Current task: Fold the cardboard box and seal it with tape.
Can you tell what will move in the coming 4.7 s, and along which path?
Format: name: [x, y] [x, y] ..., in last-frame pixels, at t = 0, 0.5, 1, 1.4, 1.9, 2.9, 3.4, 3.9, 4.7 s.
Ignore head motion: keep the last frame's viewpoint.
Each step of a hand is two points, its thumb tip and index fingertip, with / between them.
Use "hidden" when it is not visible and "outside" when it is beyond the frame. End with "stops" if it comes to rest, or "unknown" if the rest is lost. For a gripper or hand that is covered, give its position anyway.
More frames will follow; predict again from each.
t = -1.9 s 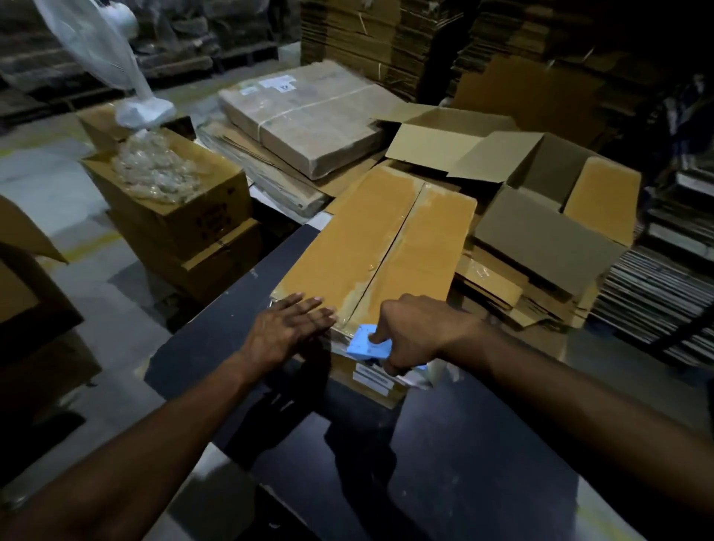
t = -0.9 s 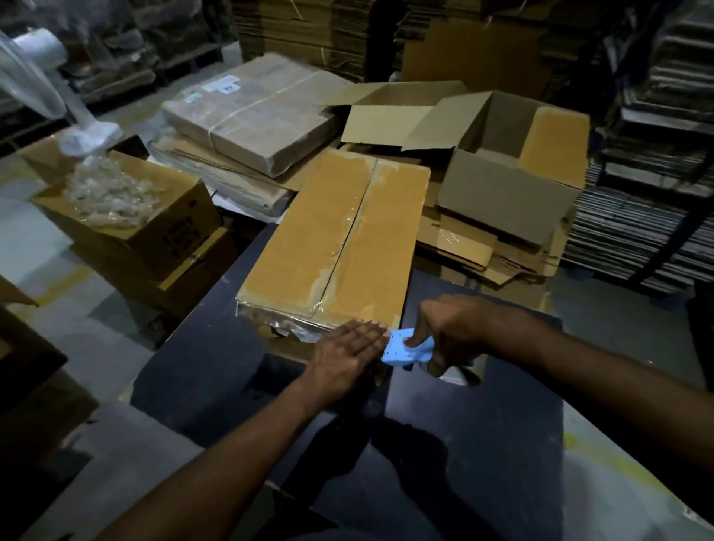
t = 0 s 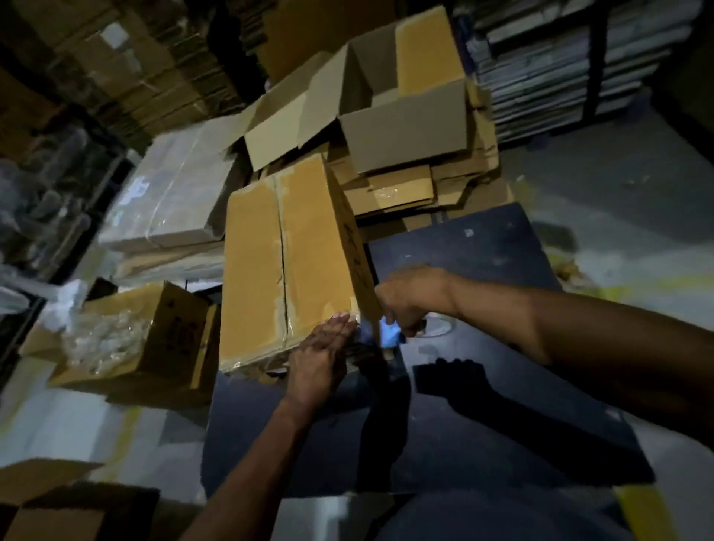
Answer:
closed brown cardboard box with labels: [292, 268] [306, 268] [309, 265] [314, 260] [327, 250] [329, 243] [328, 248] [326, 250] [321, 261]
blue tape dispenser with tape roll: [399, 331] [450, 354] [457, 345] [476, 325] stops
left hand: [331, 352]/[351, 323] [366, 361]/[365, 321] [370, 308]/[374, 306] [395, 218]/[383, 242] [404, 224]/[416, 210] [401, 225]/[417, 209] [404, 224]/[417, 209] [401, 223]/[415, 208] [339, 342]/[351, 306]
right hand: [415, 327]/[400, 317] [463, 346]/[443, 341] [460, 338]/[450, 323] [447, 293]/[445, 269] [422, 253]/[442, 211] [419, 243]/[425, 231] [420, 221]/[424, 211] [411, 222]/[428, 198] [377, 300]/[382, 253]

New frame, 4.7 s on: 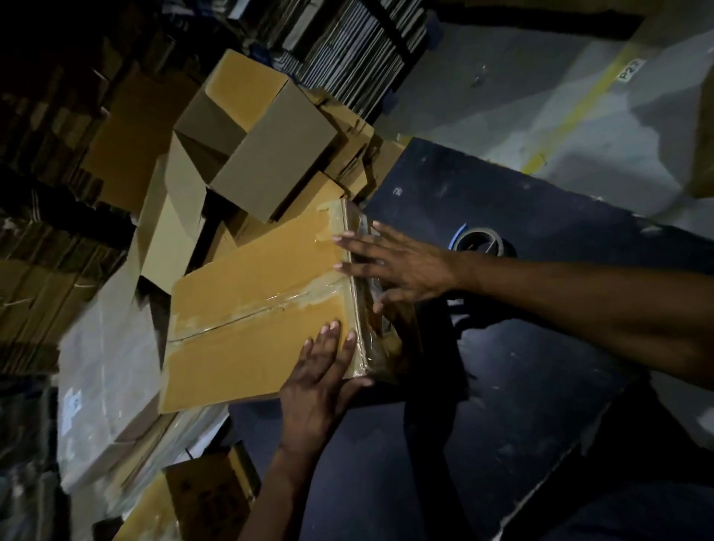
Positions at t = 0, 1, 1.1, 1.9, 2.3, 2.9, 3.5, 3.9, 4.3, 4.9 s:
closed brown cardboard box with labels: [284, 312] [282, 331] [282, 330] [282, 332] [283, 334] [288, 330] [278, 327] [268, 326] [265, 331] [243, 355]
left hand: [369, 375]/[350, 331] [365, 371]/[347, 336] [365, 370]/[347, 337] [368, 369]/[348, 336] [384, 387]/[351, 335] [382, 366]/[344, 325] [349, 372]/[338, 337] [363, 370]/[349, 341] [369, 370]/[351, 340] [309, 369]/[288, 354]
right hand: [369, 304]/[336, 256] [412, 383]/[420, 372] [404, 402]/[404, 362] [390, 371]/[391, 368] [399, 378]/[392, 321] [399, 385]/[394, 347] [389, 343]/[396, 308] [377, 349]/[383, 311] [375, 358]/[384, 313] [361, 313]/[351, 282]

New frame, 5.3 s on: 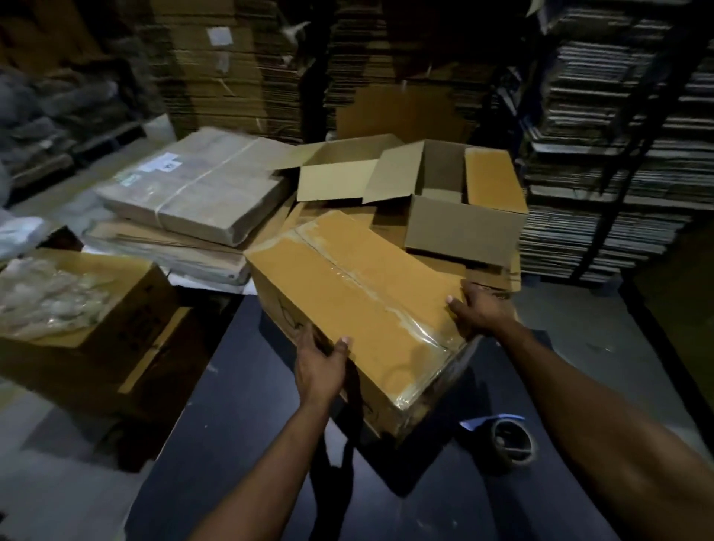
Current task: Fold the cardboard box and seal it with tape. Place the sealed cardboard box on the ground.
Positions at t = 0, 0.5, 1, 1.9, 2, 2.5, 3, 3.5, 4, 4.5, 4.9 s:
closed brown cardboard box with labels: [363, 312] [373, 351] [358, 334] outside outside outside outside [693, 465] [672, 480] [680, 497] [680, 497]
left hand: [348, 334]/[314, 324] [305, 322]/[286, 330] [304, 281]/[294, 289] outside outside outside outside [632, 410]/[640, 425] [641, 427]/[638, 438] [673, 479]/[670, 475] outside
right hand: [447, 299]/[459, 292] [437, 324]/[456, 347] [404, 295]/[414, 304] outside outside outside outside outside outside outside outside

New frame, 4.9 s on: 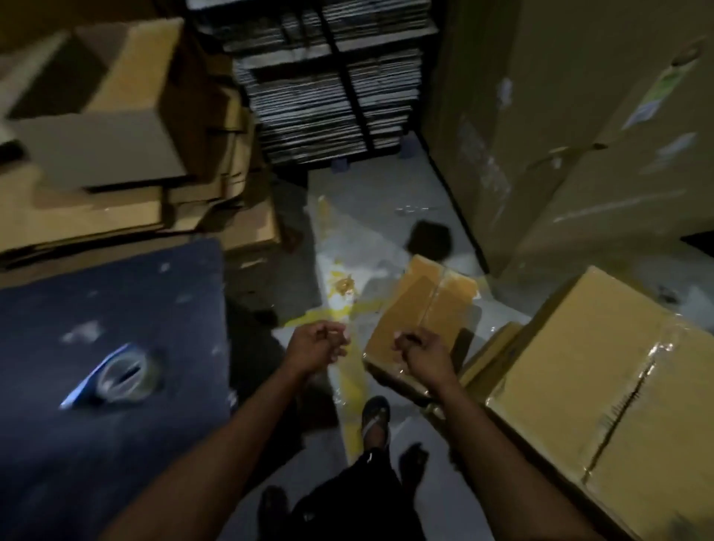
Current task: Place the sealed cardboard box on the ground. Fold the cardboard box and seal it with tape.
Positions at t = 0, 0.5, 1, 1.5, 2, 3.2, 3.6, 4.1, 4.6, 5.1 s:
brown cardboard box with pale interior: [112, 106] [112, 106] [112, 106] [110, 111] [85, 130] outside outside outside outside outside
left hand: [344, 343]/[346, 337] [75, 327]/[81, 326] outside [25, 141]/[33, 142] outside outside outside outside outside outside
right hand: [397, 336]/[396, 348] [179, 303]/[178, 314] [46, 198]/[37, 196] [119, 124]/[120, 120] [31, 132]/[31, 133] outside outside outside outside outside

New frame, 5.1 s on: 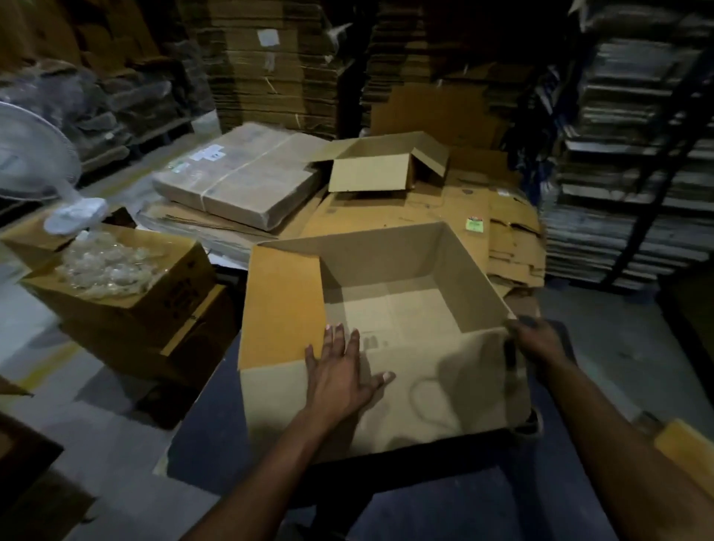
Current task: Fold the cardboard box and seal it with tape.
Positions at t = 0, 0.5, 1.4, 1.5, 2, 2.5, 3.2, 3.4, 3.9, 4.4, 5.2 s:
brown cardboard box with pale interior: [374, 329] [379, 342] [384, 328] [383, 326] [370, 346] [346, 336] [338, 313] [341, 307] [342, 308] [353, 302] [361, 309]
left hand: [389, 368]/[352, 326] [422, 447]/[393, 360] [411, 426]/[421, 361] [415, 417]/[421, 360] [359, 312]/[341, 262] [410, 373]/[364, 325] [368, 358]/[333, 333] [371, 358]/[338, 334] [406, 368]/[373, 320] [393, 369]/[374, 322] [441, 326]/[421, 293]
right hand: [506, 318]/[510, 332] [532, 320]/[519, 334] [533, 298]/[526, 305] [515, 310]/[503, 324] [505, 294]/[464, 334] [447, 346]/[454, 330] [474, 288]/[459, 301] [485, 271]/[483, 277] [402, 366]/[422, 328] [449, 349]/[450, 308] [520, 418]/[504, 408]

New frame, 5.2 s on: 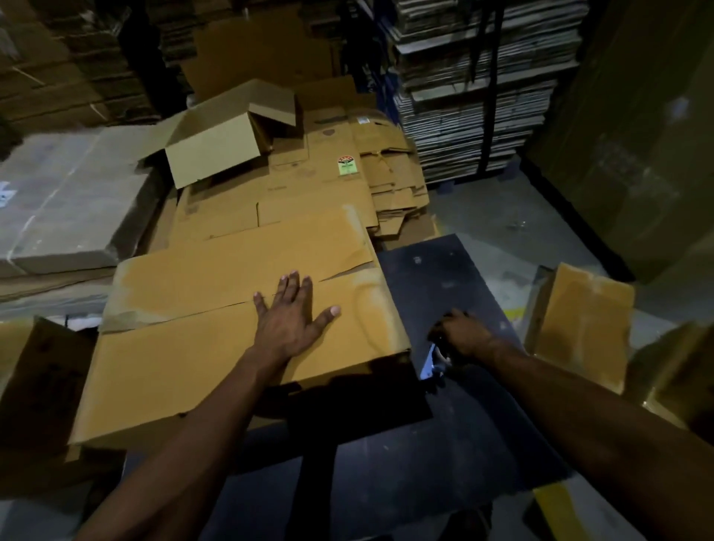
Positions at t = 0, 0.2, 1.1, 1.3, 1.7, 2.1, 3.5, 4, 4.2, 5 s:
blue tape dispenser with tape roll: [443, 357] [457, 343] [279, 294] [224, 314] [141, 331] [124, 357] [155, 365] [155, 379] [155, 382] [169, 369]
brown cardboard box with pale interior: [245, 329] [250, 326] [337, 331] [317, 335] [265, 358] [254, 373] [263, 349] [271, 348] [269, 350] [249, 361]
left hand: [335, 306]/[306, 277] [343, 307]/[310, 279] [242, 357]/[222, 327] [187, 333]/[196, 328] [105, 342]/[154, 335] [111, 348]/[146, 344] [170, 366]/[182, 377] [194, 369]/[205, 387] [190, 392]/[189, 387] [194, 396]/[185, 368]
right hand: [444, 345]/[429, 341] [459, 329]/[456, 326] [307, 281]/[308, 272] [259, 302]/[242, 273] [213, 314]/[172, 280] [197, 353]/[144, 305] [213, 332]/[211, 329] [211, 360]/[207, 343] [215, 363]/[205, 345] [237, 340]/[198, 336]

